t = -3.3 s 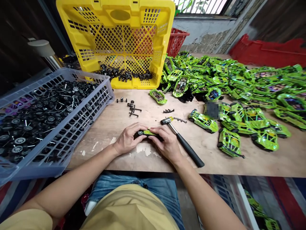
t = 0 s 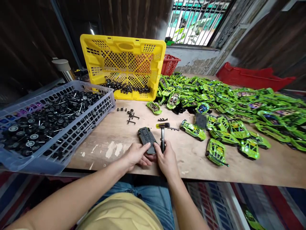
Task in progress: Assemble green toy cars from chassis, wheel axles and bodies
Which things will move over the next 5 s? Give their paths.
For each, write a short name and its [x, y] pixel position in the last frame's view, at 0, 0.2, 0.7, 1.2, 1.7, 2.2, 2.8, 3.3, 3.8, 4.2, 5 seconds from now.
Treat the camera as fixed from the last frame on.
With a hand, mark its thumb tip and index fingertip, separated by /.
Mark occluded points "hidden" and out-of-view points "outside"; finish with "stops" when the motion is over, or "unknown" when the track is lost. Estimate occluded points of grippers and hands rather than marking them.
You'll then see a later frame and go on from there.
green toy car: [147, 140] [147, 141] [146, 144] [161, 135] [240, 145] [247, 149] [251, 159] [250, 156] [248, 154] stops
black-handled hammer: hidden [173, 133] [152, 136] [169, 137] stops
green car body shell: [154, 107] [154, 107] [154, 107] [154, 107] [154, 107] [154, 107] [154, 107] [154, 107] [140, 109] stops
black car chassis: [178, 110] [178, 110] [178, 110] [178, 110] [178, 110] [178, 110] [178, 110] [178, 110] [178, 110] [179, 110] [120, 115]
black wheel axle with motor: [131, 113] [131, 113] [131, 113] [131, 113] [131, 113] [131, 113] [131, 113] [131, 113] [131, 113] [131, 113] [134, 124]
green toy car: [216, 152] [216, 152] [216, 152] [216, 152] [216, 152] [218, 150] [227, 154] [227, 159] stops
green toy car: [193, 130] [193, 130] [193, 130] [193, 130] [193, 130] [195, 131] [233, 140] [223, 141] stops
green toy car with black underside: [201, 121] [201, 121] [201, 121] [201, 121] [201, 121] [201, 121] [213, 123] stops
green toy car: [224, 137] [224, 137] [224, 137] [224, 137] [224, 137] [231, 144] [245, 139] [239, 138] [239, 138] [239, 138] hidden
green toy car: [249, 148] [249, 148] [249, 148] [249, 148] [249, 148] [249, 148] [271, 153] stops
left hand: [151, 141]/[151, 150] [149, 144]/[149, 154] [149, 144]/[147, 153] [154, 146]/[153, 140] [149, 134]/[149, 131] [190, 137]/[196, 118] [223, 147]/[227, 133] [175, 115]/[177, 114] [144, 114]/[146, 113] [143, 130]/[145, 130] [118, 112]/[118, 114]

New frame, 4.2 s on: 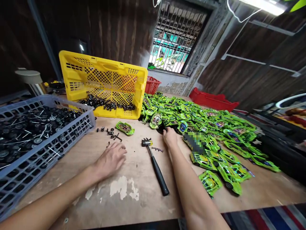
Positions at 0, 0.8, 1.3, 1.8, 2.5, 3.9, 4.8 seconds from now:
black car chassis: [163, 129] [100, 137] [106, 139] [107, 141] [105, 141] [105, 141] [105, 145]
black wheel axle with motor: [111, 132] [114, 148] [117, 162] [124, 160] [108, 148] [109, 147] [112, 149]
left hand: [124, 156]/[127, 155] [95, 135]/[96, 137] [99, 137]/[102, 139] [96, 135]/[104, 141] [104, 141]/[105, 142] [104, 141]/[105, 143] [106, 145]/[108, 141]
right hand: [165, 128]/[166, 128] [108, 133]/[106, 130] [116, 156]/[113, 157] [123, 159]/[117, 157] [106, 147]/[107, 146] [108, 146]/[110, 144] [107, 147]/[115, 138]

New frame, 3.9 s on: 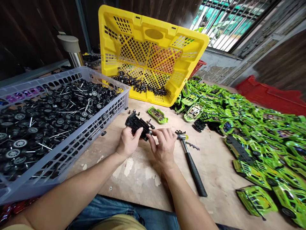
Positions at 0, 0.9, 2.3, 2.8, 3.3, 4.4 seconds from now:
black car chassis: [138, 125] [139, 129] hidden hidden hidden [134, 136]
black wheel axle with motor: [147, 134] [150, 137] hidden hidden hidden [132, 147]
right hand: [148, 134]/[149, 131] [149, 135]/[154, 126] [92, 92]/[92, 90] [59, 128]/[51, 123] [110, 103]/[113, 101] [146, 131]/[138, 128]

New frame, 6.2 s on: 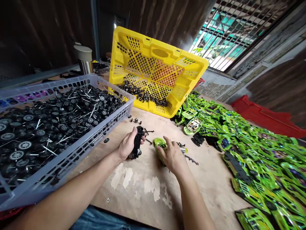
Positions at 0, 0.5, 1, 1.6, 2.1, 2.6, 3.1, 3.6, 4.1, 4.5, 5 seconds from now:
green car body shell: [160, 147] [145, 147] [141, 145] [142, 147] [143, 145] [153, 151] [152, 161] [156, 155] [156, 161] [155, 167] [161, 157]
black car chassis: [137, 142] [140, 142] [141, 135] [142, 137] [142, 133] [153, 141] [148, 156] [154, 148] [155, 149] stops
left hand: [136, 126]/[144, 130] [139, 130]/[145, 129] [138, 134]/[141, 126] [137, 132]/[145, 128] [140, 133]/[146, 130] [153, 147]/[156, 143] [153, 158]/[154, 154] [156, 156]/[159, 150] [155, 161]/[155, 155] [155, 158]/[155, 154] [162, 160]/[161, 152]
right hand: [157, 147]/[160, 140] [147, 147]/[147, 134] [142, 150]/[144, 135] [143, 151]/[145, 136] [142, 151]/[147, 135] [156, 145]/[156, 140] [146, 136]/[150, 146] [175, 133]/[162, 145] [148, 138]/[153, 147] [153, 133]/[150, 142] [184, 138]/[170, 145]

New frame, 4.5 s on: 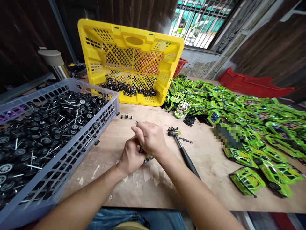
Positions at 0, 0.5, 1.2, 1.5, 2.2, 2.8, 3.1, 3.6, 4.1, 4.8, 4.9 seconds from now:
green car body shell: [147, 156] [152, 145] [162, 161] [163, 164] [160, 159] [160, 159] [160, 159] [152, 159] [157, 150] [160, 150] [161, 150]
black car chassis: [147, 140] [149, 140] [162, 156] [161, 158] [160, 163] [160, 164] [160, 165] [153, 164] [158, 158] [161, 156] [161, 156]
left hand: [148, 148]/[147, 144] [155, 148]/[153, 141] [161, 166]/[162, 157] [163, 165]/[162, 163] [156, 163]/[162, 154] [158, 165]/[163, 159] [157, 164]/[163, 153] [156, 167]/[155, 157] [158, 163]/[154, 141] [169, 165]/[165, 165] [166, 162]/[164, 163]
right hand: [138, 125]/[139, 134] [170, 122]/[160, 132] [167, 165]/[166, 157] [167, 168]/[166, 162] [166, 165]/[164, 156] [166, 165]/[164, 157] [166, 164]/[164, 157] [156, 165]/[151, 158] [162, 158]/[160, 152] [151, 148]/[158, 148] [153, 144]/[157, 147]

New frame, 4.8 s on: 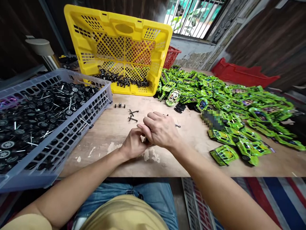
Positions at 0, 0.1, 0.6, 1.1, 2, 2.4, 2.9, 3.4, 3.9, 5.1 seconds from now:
green car body shell: [147, 129] [148, 129] [149, 128] [150, 130] [152, 135] [149, 132] [148, 129] [146, 134] [151, 135] [151, 130]
left hand: [154, 140]/[151, 140] [152, 139]/[150, 139] [150, 138]/[150, 135] [150, 140]/[152, 138] [151, 142]/[156, 136] [152, 140]/[153, 137] [153, 136]/[154, 132] [152, 141]/[153, 138] [153, 145]/[153, 140] [144, 135]/[150, 122]
right hand: [137, 124]/[144, 127] [139, 122]/[144, 126] [141, 134]/[144, 124] [143, 118]/[146, 128] [147, 140]/[148, 128] [140, 128]/[147, 130] [149, 121]/[145, 124] [135, 136]/[146, 130] [140, 138]/[147, 134] [161, 138]/[158, 131]

